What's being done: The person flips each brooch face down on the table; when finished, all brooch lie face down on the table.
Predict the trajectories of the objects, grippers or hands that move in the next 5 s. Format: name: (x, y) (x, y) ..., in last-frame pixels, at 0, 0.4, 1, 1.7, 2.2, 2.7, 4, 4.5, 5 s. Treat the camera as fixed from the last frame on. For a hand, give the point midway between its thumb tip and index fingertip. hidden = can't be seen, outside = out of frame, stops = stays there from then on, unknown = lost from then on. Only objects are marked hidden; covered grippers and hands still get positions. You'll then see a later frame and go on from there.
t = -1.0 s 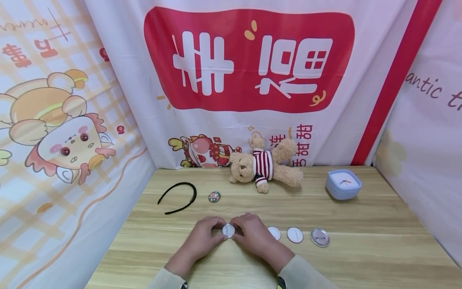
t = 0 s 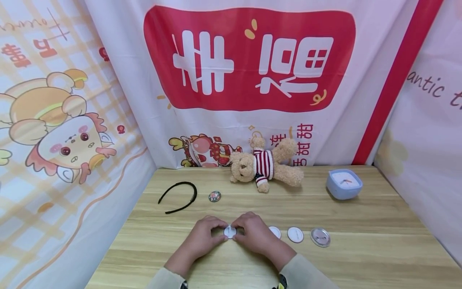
round brooch with colorful green and pink front: (214, 197) (214, 197) (214, 197) (216, 196) (216, 199) (214, 217) (209, 230) stops
left hand: (225, 231) (220, 217) (212, 196) (212, 194) (212, 197) (211, 215) (206, 232) stops
right hand: (229, 231) (229, 231) (229, 231) (229, 231) (229, 231) (229, 231) (229, 232) (219, 231) (210, 235)

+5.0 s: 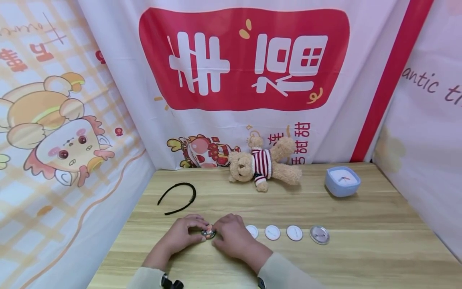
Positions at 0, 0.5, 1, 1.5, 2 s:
left hand: (205, 232) (205, 233) (204, 222) (202, 223) (204, 229)

